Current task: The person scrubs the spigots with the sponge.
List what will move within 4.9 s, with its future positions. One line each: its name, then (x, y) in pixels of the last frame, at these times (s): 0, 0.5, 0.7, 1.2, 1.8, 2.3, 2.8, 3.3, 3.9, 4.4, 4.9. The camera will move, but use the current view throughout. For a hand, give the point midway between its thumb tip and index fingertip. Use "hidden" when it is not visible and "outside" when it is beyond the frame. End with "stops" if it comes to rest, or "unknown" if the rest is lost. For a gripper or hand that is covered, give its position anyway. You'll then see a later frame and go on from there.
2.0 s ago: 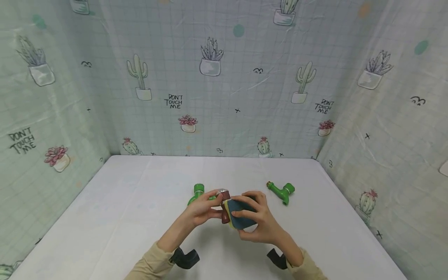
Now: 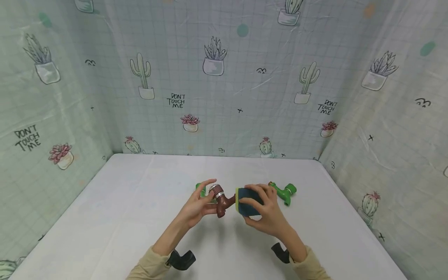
brown spigot: (223, 203) (223, 206) (225, 205) (223, 208) (223, 208) (218, 203) (221, 201) (228, 205) (242, 219) (236, 221) (235, 222)
blue and yellow sponge: (249, 202) (240, 210) (248, 205) (263, 191) (256, 197) (262, 198) (257, 203) (262, 191) (250, 196) (257, 196) (252, 189)
left hand: (214, 187) (220, 191) (220, 192) (219, 194) (218, 195) (214, 193) (215, 192) (225, 197) (243, 220) (235, 216) (235, 215)
right hand: (240, 209) (232, 218) (238, 212) (254, 194) (250, 202) (255, 205) (251, 208) (256, 196) (243, 199) (250, 200) (244, 193)

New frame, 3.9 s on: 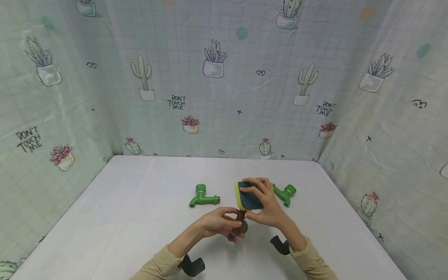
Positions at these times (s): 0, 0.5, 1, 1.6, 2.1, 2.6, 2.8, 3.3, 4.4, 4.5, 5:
brown spigot: (241, 219) (235, 221) (234, 222) (233, 221) (229, 212) (226, 208) (226, 207) (226, 209) (225, 201) (226, 201) (232, 207)
blue and yellow sponge: (249, 196) (256, 196) (251, 189) (253, 192) (246, 198) (244, 209) (245, 214) (246, 201) (255, 208) (255, 205) (250, 196)
left hand: (242, 219) (235, 216) (234, 214) (234, 211) (229, 202) (224, 197) (222, 197) (221, 200) (217, 192) (222, 194) (233, 209)
right hand: (242, 200) (249, 200) (243, 193) (245, 196) (237, 200) (236, 216) (238, 223) (238, 209) (247, 214) (247, 210) (243, 199)

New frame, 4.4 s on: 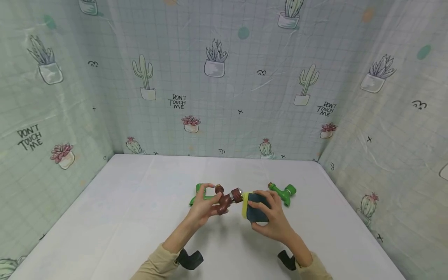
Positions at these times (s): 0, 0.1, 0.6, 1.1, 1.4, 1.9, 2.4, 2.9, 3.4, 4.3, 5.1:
brown spigot: (225, 201) (226, 201) (233, 206) (226, 198) (225, 201) (232, 210) (234, 215) (231, 215) (230, 211) (210, 207) (211, 218)
blue and yellow sponge: (255, 208) (256, 205) (250, 195) (249, 205) (258, 204) (257, 199) (252, 195) (244, 195) (258, 190) (269, 196) (268, 197)
left hand: (217, 191) (222, 193) (233, 208) (227, 199) (226, 200) (233, 211) (236, 213) (235, 209) (231, 205) (209, 195) (207, 203)
right hand: (247, 213) (248, 210) (243, 199) (242, 213) (249, 211) (248, 204) (244, 199) (237, 199) (250, 192) (262, 198) (261, 199)

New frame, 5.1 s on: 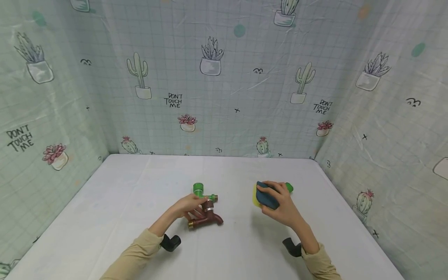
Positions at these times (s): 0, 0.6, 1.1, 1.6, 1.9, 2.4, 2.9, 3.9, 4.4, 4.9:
blue and yellow sponge: (265, 195) (271, 195) (276, 195) (289, 193) (303, 189) (309, 189) (310, 188) (311, 189) (287, 189) (264, 191)
green spigot: (289, 187) (289, 187) (289, 187) (289, 187) (289, 187) (289, 187) (283, 191) (280, 198) (272, 186) (251, 198)
left hand: (204, 203) (201, 200) (200, 201) (218, 184) (251, 185) (284, 197) (283, 200) (277, 200) (261, 181) (241, 184)
right hand: (258, 198) (264, 198) (269, 196) (284, 193) (298, 190) (304, 188) (305, 188) (305, 188) (281, 189) (258, 193)

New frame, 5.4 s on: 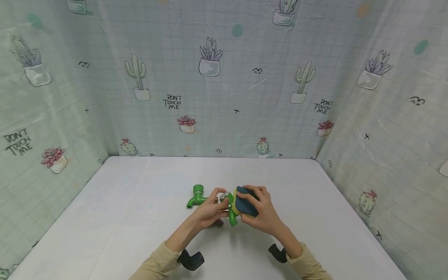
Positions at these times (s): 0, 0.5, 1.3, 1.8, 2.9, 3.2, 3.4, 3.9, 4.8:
blue and yellow sponge: (246, 201) (238, 202) (238, 208) (257, 194) (246, 198) (257, 188) (259, 184) (262, 192) (264, 193)
green spigot: (231, 209) (225, 195) (229, 194) (233, 207) (231, 210) (230, 209) (231, 209) (231, 206) (234, 206)
right hand: (237, 205) (229, 206) (230, 213) (245, 201) (237, 201) (247, 191) (249, 187) (252, 196) (253, 197)

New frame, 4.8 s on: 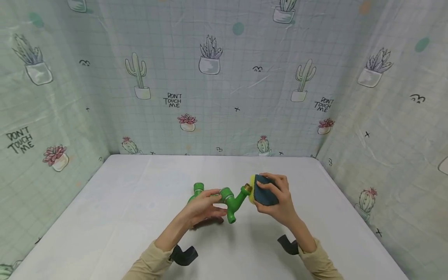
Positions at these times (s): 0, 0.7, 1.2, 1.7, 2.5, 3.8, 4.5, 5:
blue and yellow sponge: (264, 191) (252, 206) (246, 201) (254, 186) (255, 184) (244, 188) (244, 203) (248, 200)
green spigot: (233, 203) (232, 196) (232, 195) (234, 196) (234, 197) (230, 203) (227, 193) (231, 199)
left hand: (224, 194) (224, 186) (227, 183) (225, 183) (225, 185) (225, 190) (218, 182) (224, 187)
right hand: (253, 195) (241, 211) (237, 206) (243, 191) (245, 187) (237, 191) (235, 207) (236, 207)

